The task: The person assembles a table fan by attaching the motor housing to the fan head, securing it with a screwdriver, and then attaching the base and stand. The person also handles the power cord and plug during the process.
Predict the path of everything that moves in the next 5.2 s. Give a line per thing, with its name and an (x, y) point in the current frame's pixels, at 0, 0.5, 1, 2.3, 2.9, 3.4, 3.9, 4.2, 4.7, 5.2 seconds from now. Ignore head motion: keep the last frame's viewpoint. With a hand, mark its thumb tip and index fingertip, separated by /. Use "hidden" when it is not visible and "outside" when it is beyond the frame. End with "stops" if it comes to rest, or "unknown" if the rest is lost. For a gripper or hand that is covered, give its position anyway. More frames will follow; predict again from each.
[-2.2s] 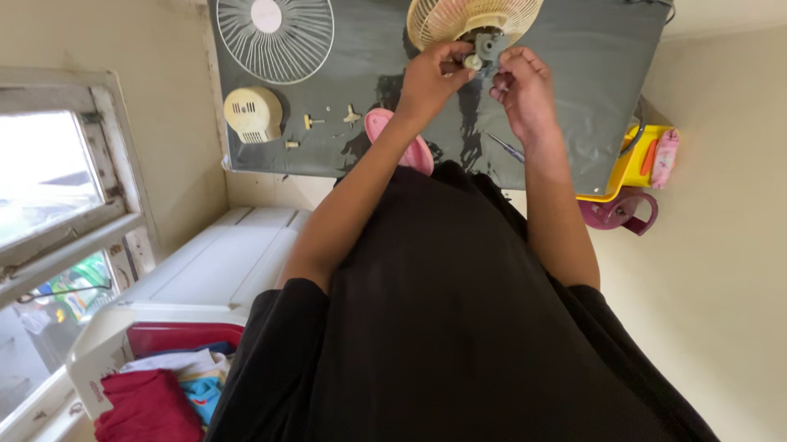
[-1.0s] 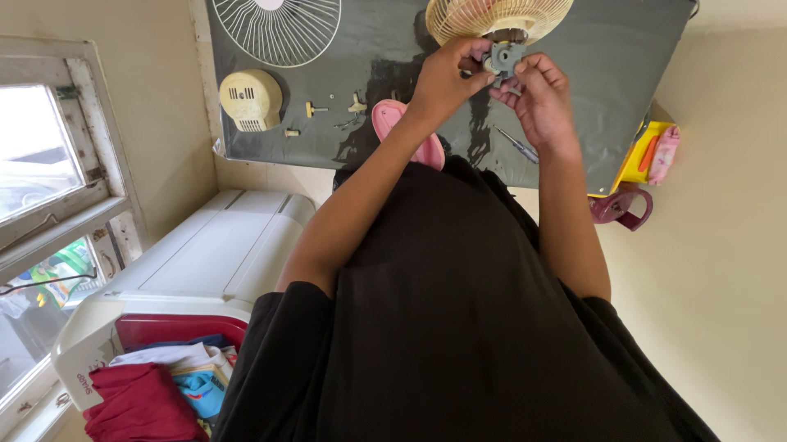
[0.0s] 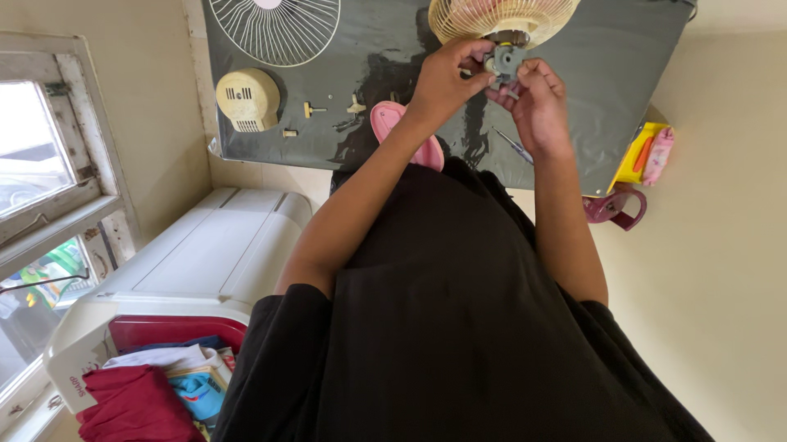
cream fan head with grey motor: (504, 29) (506, 29) (504, 30) (506, 32) (503, 28) (498, 16) (489, 2) stops
left hand: (492, 77)/(490, 44) (494, 75)/(492, 42) (494, 76)/(493, 45) (493, 79)/(496, 44) (495, 69)/(494, 38) (493, 55)/(486, 30) (488, 40)/(487, 10) (483, 41)/(481, 8) (487, 45)/(478, 2) (500, 62)/(496, 27)
right hand: (524, 71)/(520, 73) (523, 70)/(524, 74) (523, 66)/(521, 76) (517, 71)/(528, 66) (518, 69)/(523, 63) (517, 61)/(521, 54) (508, 55)/(512, 49) (504, 53)/(519, 42) (511, 56)/(523, 27) (546, 83)/(560, 62)

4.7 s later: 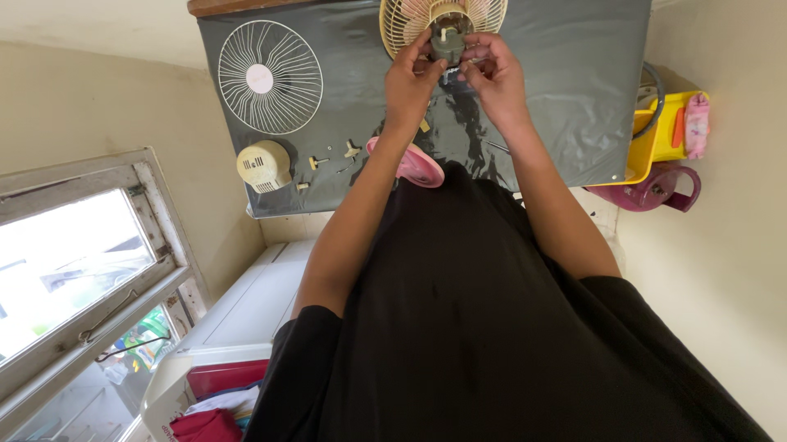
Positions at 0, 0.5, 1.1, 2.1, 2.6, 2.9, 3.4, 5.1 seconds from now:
blue-handled screwdriver: (499, 147) (499, 147) (537, 145) (554, 136) (574, 111) (553, 113) (524, 114) (498, 45)
small metal screw: hidden hidden hidden hidden (533, 107) (517, 113) (479, 110) (443, 59)
left hand: (443, 63)/(426, 29) (449, 75)/(433, 48) (531, 136)/(538, 125) (559, 108)/(556, 104) (527, 110)/(525, 101) (510, 120)/(509, 110) (472, 115)/(470, 106) (434, 62)/(438, 52)
right hand: (465, 67)/(468, 39) (504, 81)/(511, 60) (562, 141)/(567, 129) (580, 144)/(585, 132) (618, 123)/(622, 107) (598, 122)/(604, 105) (560, 120)/(564, 102) (523, 39)/(532, 24)

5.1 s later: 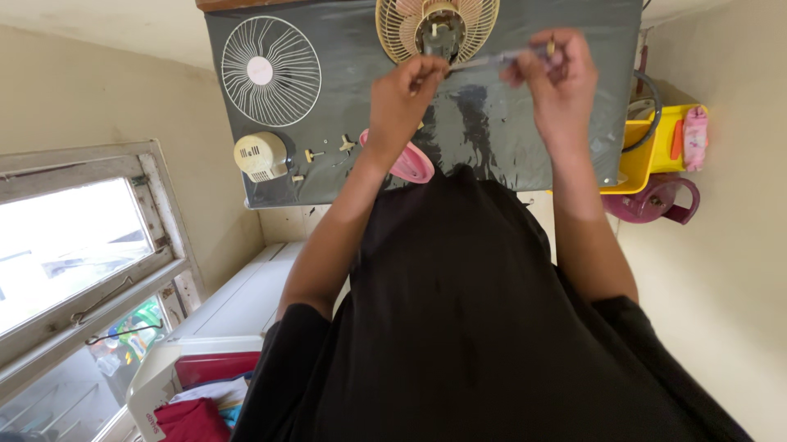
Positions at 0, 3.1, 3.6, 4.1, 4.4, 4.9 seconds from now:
cream fan head with grey motor: (439, 26) (440, 40) (439, 39) (442, 54) (456, 69) (456, 65)
blue-handled screwdriver: (504, 58) hidden hidden (473, 46) (484, 87) (490, 90)
left hand: (438, 73)/(443, 63) (445, 64)/(433, 29) (447, 70)/(440, 34) (447, 96)/(445, 61) (455, 125)/(455, 91) (455, 121)/(456, 87)

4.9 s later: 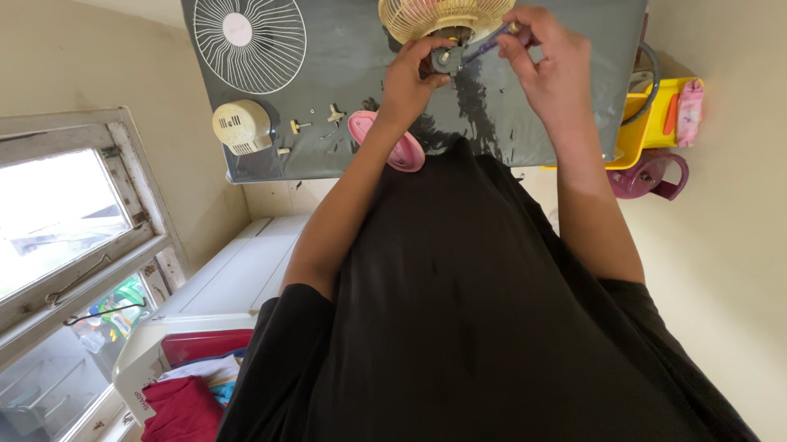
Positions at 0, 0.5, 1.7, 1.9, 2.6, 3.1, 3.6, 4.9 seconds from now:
right hand: (503, 40)/(512, 21) (491, 15)/(503, 6) (469, 41)/(486, 23) (478, 43)/(480, 24) (485, 29)/(496, 7) (480, 16)/(486, 11) (473, 22)/(487, 7) (487, 25)/(490, 0)

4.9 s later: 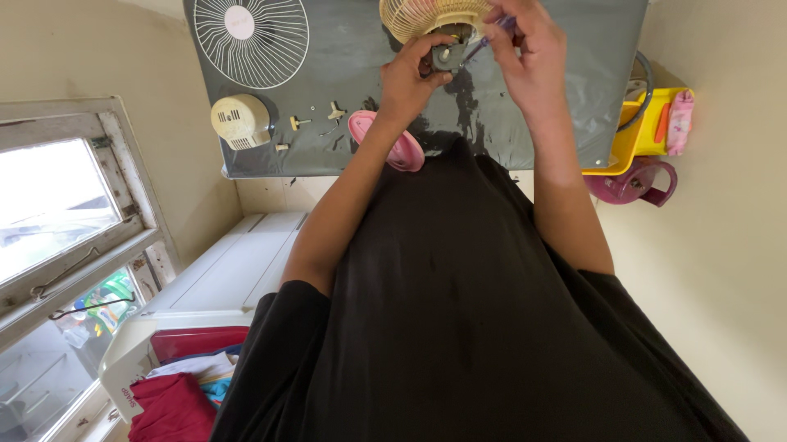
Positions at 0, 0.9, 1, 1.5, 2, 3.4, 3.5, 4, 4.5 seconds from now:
right hand: (490, 25)/outside (482, 21)/(494, 2) (479, 22)/(492, 1) (478, 17)/(490, 3) (491, 10)/(495, 1) (479, 13)/(488, 7) (481, 13)/(487, 7) (483, 10)/(490, 4) (485, 7)/(487, 3)

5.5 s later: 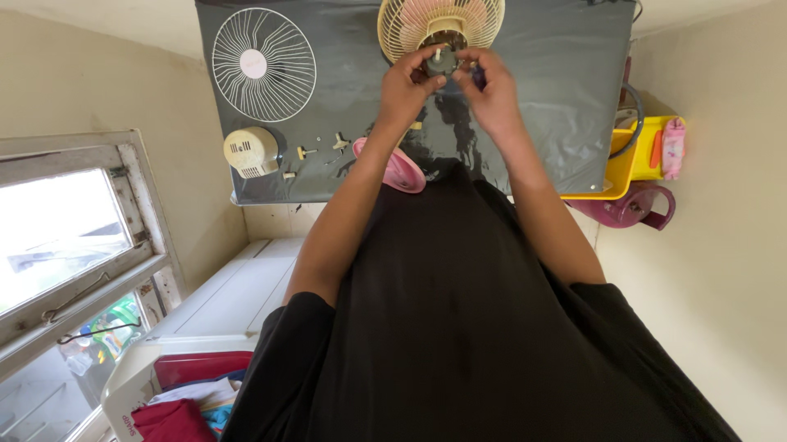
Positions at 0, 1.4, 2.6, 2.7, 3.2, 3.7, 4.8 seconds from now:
blue-handled screwdriver: (478, 76) (472, 60) (547, 99) (554, 97) (552, 95) (554, 96) (554, 79)
left hand: (444, 82)/(441, 46) (441, 60)/(435, 32) (493, 122)/(502, 113) (492, 122)/(499, 113) (495, 122)/(501, 110) (496, 125)/(499, 110) (491, 102)/(491, 92)
right hand: (457, 74)/(461, 54) (452, 64)/(459, 43) (566, 80)/(572, 78) (571, 80)/(578, 78) (565, 82)/(571, 79) (567, 80)/(574, 77) (585, 59)/(587, 55)

